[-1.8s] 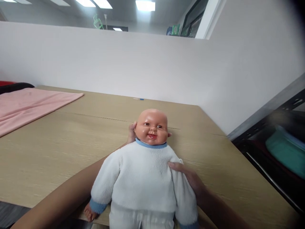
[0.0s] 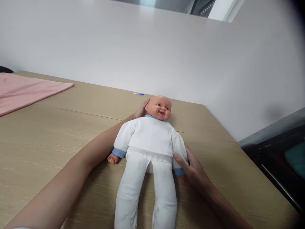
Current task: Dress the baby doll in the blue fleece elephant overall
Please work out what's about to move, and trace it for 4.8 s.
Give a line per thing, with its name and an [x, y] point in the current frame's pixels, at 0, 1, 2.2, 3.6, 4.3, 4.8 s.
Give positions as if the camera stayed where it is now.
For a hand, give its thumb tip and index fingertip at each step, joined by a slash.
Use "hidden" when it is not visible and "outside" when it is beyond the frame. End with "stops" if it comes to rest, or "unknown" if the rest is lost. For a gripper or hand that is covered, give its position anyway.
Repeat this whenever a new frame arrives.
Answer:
baby doll in white outfit: [150, 151] [152, 137] stops
left hand: [150, 98]/[161, 104] [151, 98]/[161, 105] [152, 97]/[161, 104] [152, 98]/[161, 105] [153, 98]/[161, 106] [141, 101]/[145, 103]
right hand: [173, 149]/[174, 136] [174, 148]/[178, 139] stops

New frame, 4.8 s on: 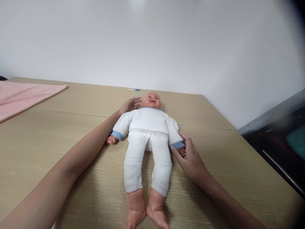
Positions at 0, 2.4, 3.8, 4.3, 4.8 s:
blue fleece elephant overall: hidden hidden [136, 184] [163, 170] [175, 164]

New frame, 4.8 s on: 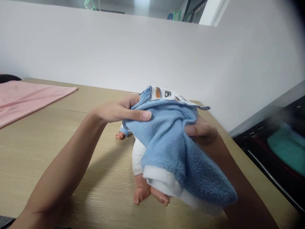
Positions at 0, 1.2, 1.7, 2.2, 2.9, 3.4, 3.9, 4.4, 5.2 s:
blue fleece elephant overall: [174, 143] [164, 146] [166, 150] [161, 142] [162, 158] [162, 175] [162, 180] [157, 184] [152, 190]
right hand: [181, 132]/[157, 110] [171, 141]/[151, 118] [177, 171]/[147, 139] [163, 141]/[143, 122] [165, 158]/[167, 151] [159, 168]/[160, 169] [158, 168]/[155, 161] [155, 179]/[152, 179] [150, 189]/[147, 185]

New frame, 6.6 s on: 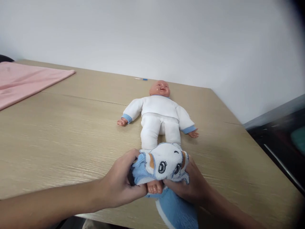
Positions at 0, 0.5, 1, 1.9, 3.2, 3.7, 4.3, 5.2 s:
blue fleece elephant overall: [164, 177] [164, 173] [163, 163] [164, 165] [171, 169] [173, 175] [175, 171] [173, 179]
left hand: [146, 186]/[149, 167] [143, 167]/[142, 151] [142, 155]/[144, 145] [144, 163]/[146, 149] [177, 141]/[172, 133] [181, 167]/[176, 144] [182, 146]/[184, 127] [170, 181]/[167, 173]
right hand: [165, 172]/[165, 169] [160, 171]/[160, 164] [161, 164]/[161, 159] [164, 169]/[161, 164] [190, 146]/[190, 147] [189, 154]/[188, 152] [197, 159]/[195, 149] [194, 178]/[187, 175]

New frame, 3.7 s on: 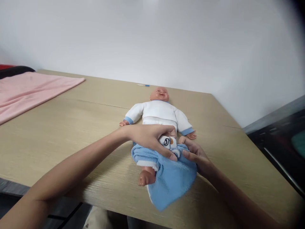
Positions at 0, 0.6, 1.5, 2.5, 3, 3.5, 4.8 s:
blue fleece elephant overall: [168, 169] [169, 165] [168, 172] [169, 164] [168, 160] [166, 160] [163, 152]
left hand: [174, 161]/[171, 142] [175, 142]/[178, 127] [164, 172]/[163, 167] [167, 149]/[168, 150] [159, 152]/[168, 149] [163, 145]/[168, 143] [162, 141]/[167, 144]
right hand: [182, 151]/[183, 150] [188, 154]/[188, 147] [185, 170]/[181, 170] [189, 163]/[177, 158] [186, 156]/[171, 148] [187, 164]/[175, 157] [182, 153]/[179, 164]

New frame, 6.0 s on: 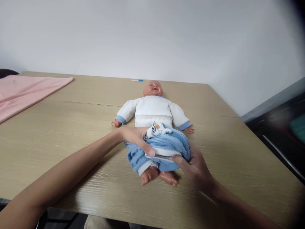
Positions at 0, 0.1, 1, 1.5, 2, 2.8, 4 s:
blue fleece elephant overall: [160, 149] [160, 149] [165, 156] [163, 157] [162, 159] [166, 169] [161, 165]
left hand: [153, 158]/[168, 149] [159, 160]/[171, 149] [169, 157]/[173, 151] [167, 159]/[172, 148] [163, 161]/[170, 143] [159, 168]/[167, 146] [157, 162]/[167, 146]
right hand: [170, 151]/[167, 147] [171, 151]/[168, 146] [164, 161]/[168, 166] [162, 161]/[164, 164] [160, 171]/[166, 178] [175, 184]/[180, 187] [172, 172]/[175, 165]

